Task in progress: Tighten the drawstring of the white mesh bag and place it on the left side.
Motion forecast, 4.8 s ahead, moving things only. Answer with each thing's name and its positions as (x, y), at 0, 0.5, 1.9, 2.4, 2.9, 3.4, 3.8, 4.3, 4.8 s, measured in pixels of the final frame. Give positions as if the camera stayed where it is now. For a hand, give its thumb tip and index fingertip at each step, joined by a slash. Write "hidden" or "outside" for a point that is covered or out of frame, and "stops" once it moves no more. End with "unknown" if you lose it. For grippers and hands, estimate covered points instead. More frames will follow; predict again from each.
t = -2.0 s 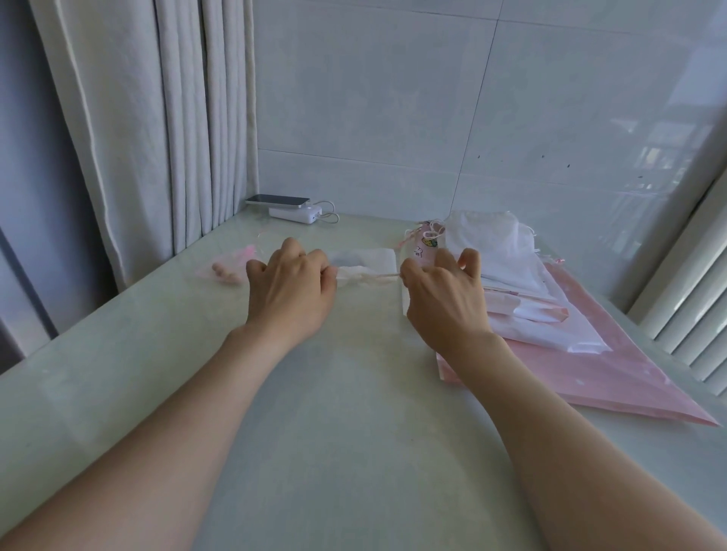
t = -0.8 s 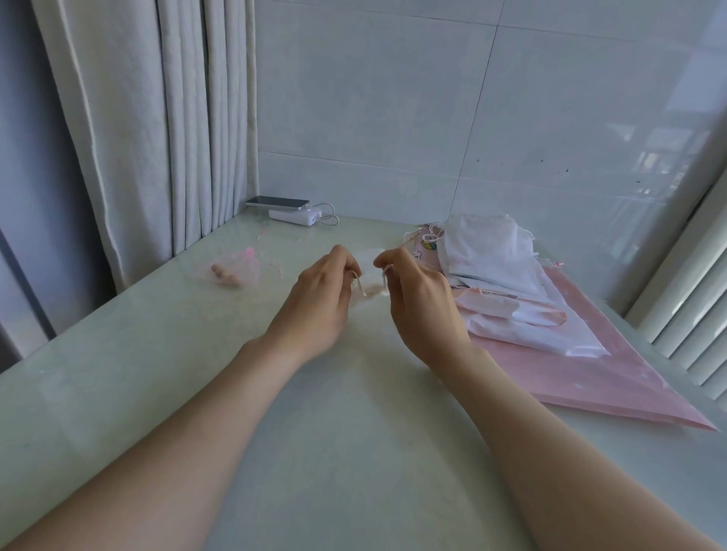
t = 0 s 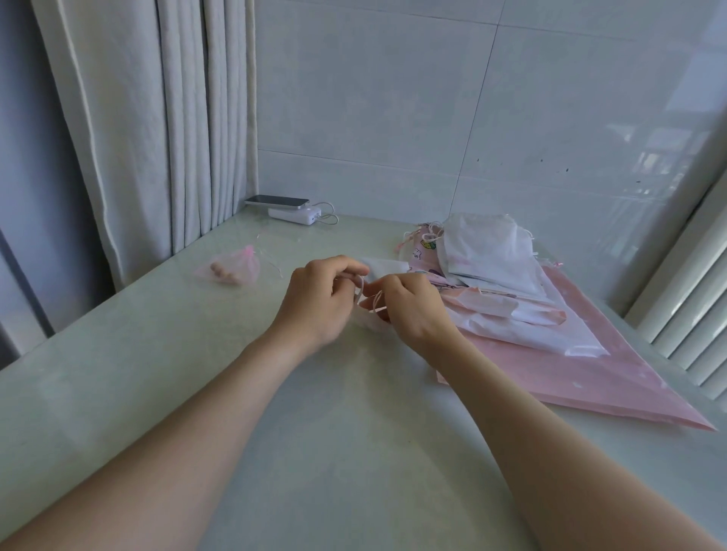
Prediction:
white mesh drawstring bag with dark cable: (373, 284) (370, 293) (377, 303) (374, 312) (365, 310) (361, 312) (371, 282) (370, 282) (379, 283)
left hand: (339, 280)/(367, 273) (356, 281)/(369, 265) (372, 292)/(374, 303) (382, 290)/(386, 307) (375, 281)/(379, 292) (366, 299)/(360, 294) (364, 286)/(361, 285) (352, 283)/(362, 273) (376, 273)/(375, 271)
right hand: (385, 286)/(361, 301) (394, 283)/(375, 290) (418, 264)/(399, 252) (392, 262)/(402, 232) (369, 291)/(365, 282) (376, 297)/(362, 299) (370, 285)/(366, 295) (377, 279)/(376, 277) (388, 276)/(388, 288)

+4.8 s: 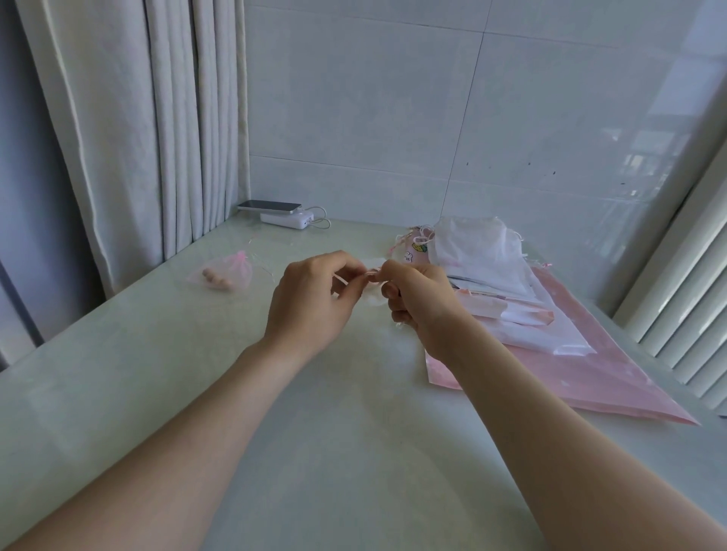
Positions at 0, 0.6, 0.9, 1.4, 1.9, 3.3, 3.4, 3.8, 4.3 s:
white mesh drawstring bag with dark cable: (370, 286) (366, 284) (366, 287) (359, 285) (363, 285) (363, 281) (363, 282) (357, 292) (361, 295)
left hand: (367, 277)/(366, 275) (356, 260)/(369, 308) (345, 286)/(354, 303) (338, 287)/(346, 299) (344, 275)/(349, 284) (350, 265)/(349, 280) (348, 263)/(347, 282) (340, 254)/(339, 272) (341, 276)/(353, 290)
right hand: (380, 279)/(379, 291) (370, 282)/(368, 295) (370, 280)/(363, 291) (383, 280)/(373, 284) (374, 284)/(366, 285) (377, 262)/(383, 278) (377, 265)/(383, 277) (366, 298)/(372, 304) (379, 290)/(370, 287)

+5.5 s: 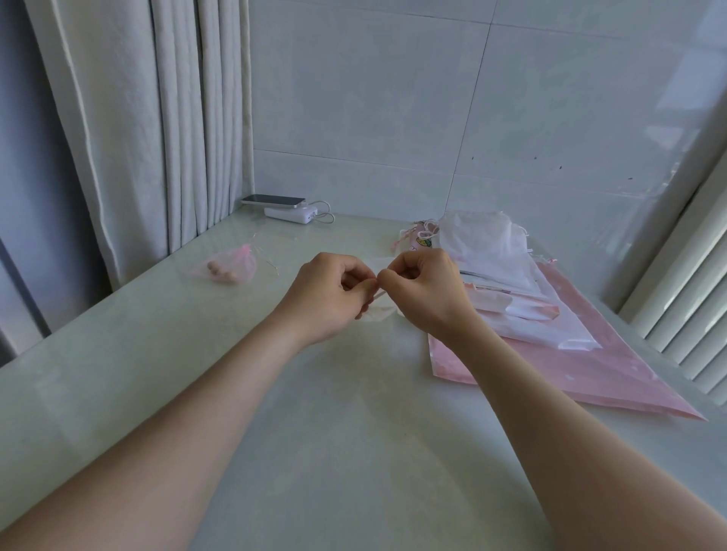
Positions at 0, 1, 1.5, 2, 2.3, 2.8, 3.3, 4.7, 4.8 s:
white mesh drawstring bag with dark cable: (375, 298) (374, 289) (363, 290) (359, 285) (359, 286) (370, 288) stops
left hand: (375, 280)/(377, 291) (370, 296)/(368, 311) (366, 280)/(368, 288) (357, 295)/(365, 293) (359, 302)/(359, 289) (361, 283)/(353, 274) (364, 278)/(369, 272) (367, 263)/(371, 267) (358, 260)/(361, 271)
right hand: (389, 276)/(389, 290) (390, 241)/(382, 223) (356, 290)/(358, 284) (368, 287)/(358, 286) (376, 296)/(361, 298) (371, 286)/(370, 290) (375, 285)/(370, 287) (379, 278)/(379, 282) (377, 278)/(378, 282)

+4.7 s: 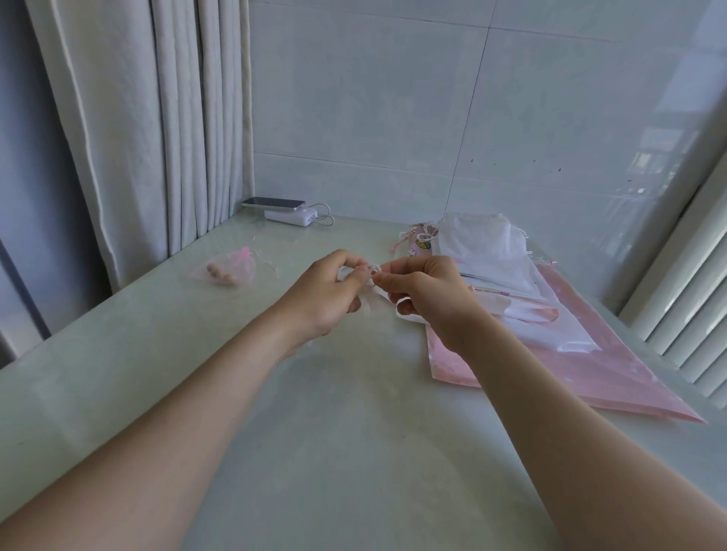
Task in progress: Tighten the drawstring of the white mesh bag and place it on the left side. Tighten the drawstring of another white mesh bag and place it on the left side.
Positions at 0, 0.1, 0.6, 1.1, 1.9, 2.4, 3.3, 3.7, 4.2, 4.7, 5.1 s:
white mesh drawstring bag with dark cable: (371, 290) (370, 290) (365, 288) (366, 286) (366, 285) (358, 253) (249, 250) (256, 268) (231, 272) stops
left hand: (366, 265)/(369, 269) (357, 262)/(360, 273) (341, 262)/(353, 270) (339, 263)/(346, 269) (344, 282)/(341, 266) (327, 252)/(326, 268) (195, 258)/(196, 223) (220, 272)/(234, 260) (318, 289)/(334, 284) (427, 295)/(439, 278) (474, 354)/(453, 276)
right hand: (377, 280)/(378, 284) (376, 280)/(377, 284) (383, 284)/(378, 281) (397, 279)/(402, 287) (397, 265)/(399, 268) (417, 228)/(427, 195) (284, 259)/(270, 248) (277, 273)/(276, 258) (366, 253)/(351, 253) (456, 286)/(452, 246) (453, 283)/(475, 246)

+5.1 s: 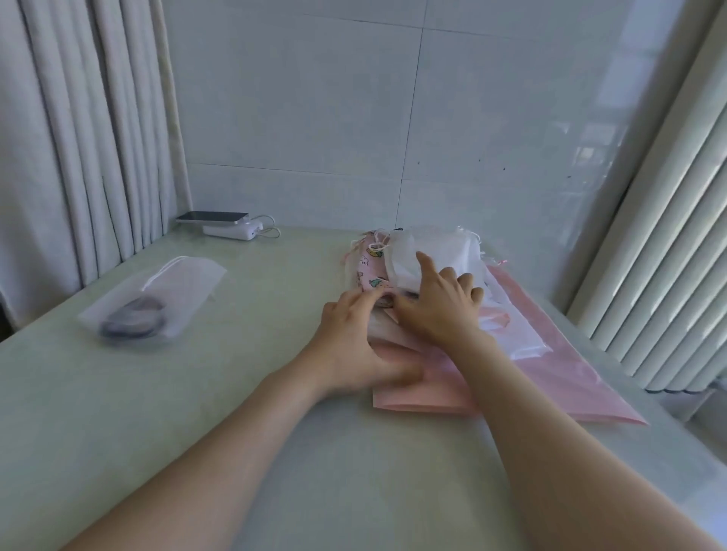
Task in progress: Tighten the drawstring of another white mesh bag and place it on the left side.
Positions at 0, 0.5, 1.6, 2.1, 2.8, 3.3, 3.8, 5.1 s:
white mesh drawstring bag: (432, 253) (396, 254) (316, 295) (308, 293) (321, 284) (326, 288) (315, 290) (317, 293)
left hand: (419, 373)/(396, 289) (365, 312)/(362, 303) (300, 301)/(313, 292) (256, 313)/(265, 291) (249, 294)/(260, 286) (227, 299)/(247, 301) (249, 293)/(232, 326) (251, 326)/(247, 316)
right hand: (399, 295)/(420, 254) (393, 286)/(394, 279) (314, 318)/(322, 295) (341, 318)/(322, 298) (384, 294)/(355, 279) (392, 289)/(363, 276) (355, 311)/(361, 316) (383, 332)/(385, 328)

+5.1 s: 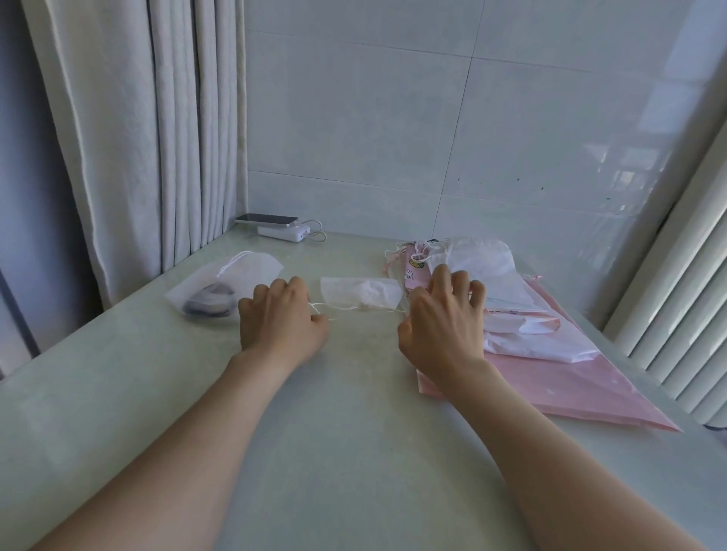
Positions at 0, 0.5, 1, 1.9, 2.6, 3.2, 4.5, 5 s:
white mesh drawstring bag: (360, 293) (359, 294) (366, 287) (373, 298) (376, 319) (372, 329) (366, 346) (359, 342)
left hand: (310, 314)/(306, 305) (344, 309)/(337, 317) (327, 287)/(336, 283) (361, 311)/(356, 270) (373, 317)/(378, 268) (364, 296)/(372, 308) (383, 311)/(384, 332) (373, 304)/(378, 313)
right hand: (425, 329)/(429, 325) (410, 318)/(409, 321) (428, 346)/(407, 320) (382, 305)/(362, 320) (365, 301)/(361, 317) (393, 284)/(379, 292) (386, 288)/(387, 258) (352, 313)/(360, 299)

